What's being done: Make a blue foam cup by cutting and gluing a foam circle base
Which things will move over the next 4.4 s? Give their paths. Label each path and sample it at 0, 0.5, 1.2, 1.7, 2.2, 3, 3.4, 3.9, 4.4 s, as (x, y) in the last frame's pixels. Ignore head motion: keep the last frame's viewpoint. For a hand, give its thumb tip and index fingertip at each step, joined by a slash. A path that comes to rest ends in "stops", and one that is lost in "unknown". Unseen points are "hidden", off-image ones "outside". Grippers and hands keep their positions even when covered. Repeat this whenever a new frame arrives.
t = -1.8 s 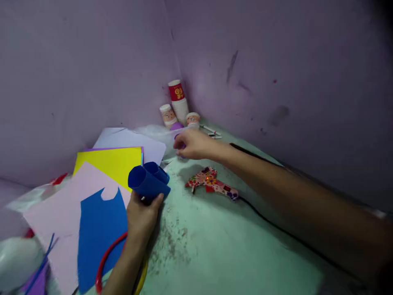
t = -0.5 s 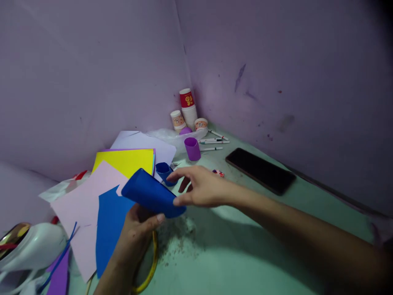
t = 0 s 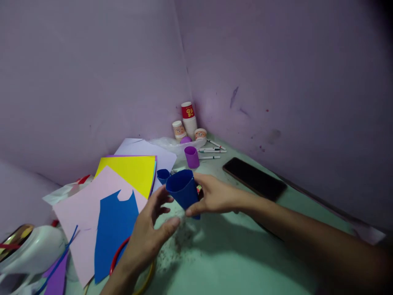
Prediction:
large blue foam tube: (184, 191) (180, 159) (180, 158) (180, 162) stops
left hand: (181, 213)/(171, 185) (183, 162)/(175, 149) (179, 159)/(173, 148) (180, 163)/(175, 151) stops
right hand: (184, 218)/(177, 191) (194, 157)/(192, 151) (192, 158)/(189, 151) (196, 164)/(192, 156) (196, 165)/(192, 156) (196, 168)/(191, 147) (221, 126)/(217, 121) (207, 148)/(207, 144) (206, 146)/(206, 142)

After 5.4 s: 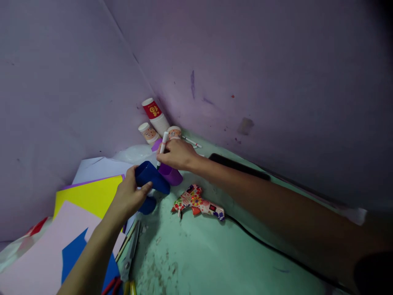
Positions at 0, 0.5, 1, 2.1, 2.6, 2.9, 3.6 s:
large blue foam tube: (153, 177) (153, 177) (153, 177) (152, 177) (125, 200) outside outside
red and yellow handled scissors: (125, 272) (125, 272) (125, 272) (125, 272) (125, 272) (125, 272) (127, 290)
white marker pen: (163, 147) (159, 148) (161, 148) hidden (181, 150) (181, 150) hidden
left hand: (151, 181)/(141, 167) (151, 180)/(140, 167) (150, 181)/(141, 166) (149, 180)/(139, 166) (107, 213)/(98, 188) outside/(109, 266) outside

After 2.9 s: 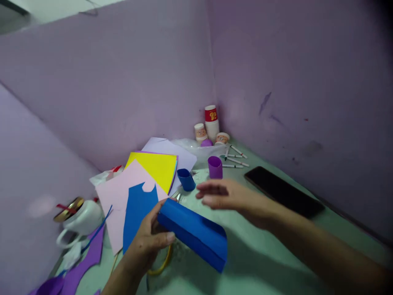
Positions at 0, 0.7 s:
large blue foam tube: (193, 234) (189, 243)
red and yellow handled scissors: (165, 246) (160, 235)
left hand: (174, 233)/(174, 201) (160, 248)/(162, 236)
right hand: (203, 195)/(197, 186) (180, 242)/(180, 227)

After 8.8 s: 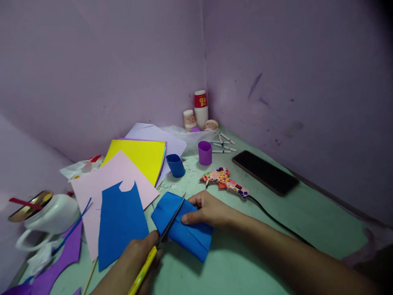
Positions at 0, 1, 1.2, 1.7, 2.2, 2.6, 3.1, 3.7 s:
large blue foam tube: (186, 229) (178, 231) (183, 262) (174, 243) (180, 221) (184, 231) (185, 216) (180, 232)
right hand: (182, 225)/(182, 221) (177, 226)/(173, 217) (177, 251)/(171, 248) (178, 211)/(165, 216) (169, 256)/(169, 209) (178, 273)/(166, 213) (180, 227)/(181, 190) (173, 238)/(172, 210)

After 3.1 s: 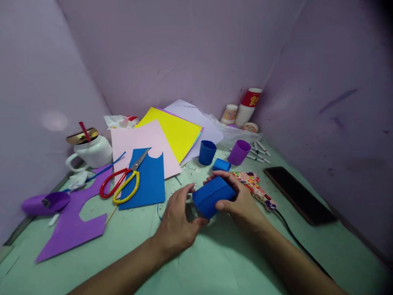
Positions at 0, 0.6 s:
large blue foam tube: (213, 197) (208, 208)
right hand: (215, 203)/(215, 173) (207, 209)/(203, 186)

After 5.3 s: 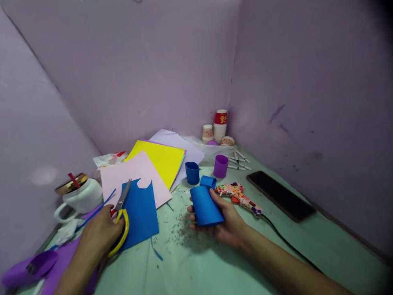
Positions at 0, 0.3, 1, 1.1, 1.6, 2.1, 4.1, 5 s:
large blue foam tube: (206, 206) (202, 210) (181, 222) (185, 225) (185, 218) (196, 226) (203, 220) (202, 222)
red and yellow handled scissors: (119, 211) (123, 214) (120, 219) (120, 219) (120, 219) (120, 219) (163, 238) (167, 238)
left hand: (122, 214)/(116, 209) (134, 210)/(123, 195) (191, 234)/(174, 201) (197, 239)/(177, 203) (194, 232)/(173, 205) (193, 230)/(187, 219) (153, 244)/(165, 213) (154, 246)/(168, 218)
right hand: (207, 188)/(192, 201) (206, 189)/(186, 207) (186, 243)/(185, 197) (185, 249)/(182, 202) (179, 245)/(183, 201) (189, 231)/(189, 214) (199, 220)/(198, 211) (197, 225)/(195, 215)

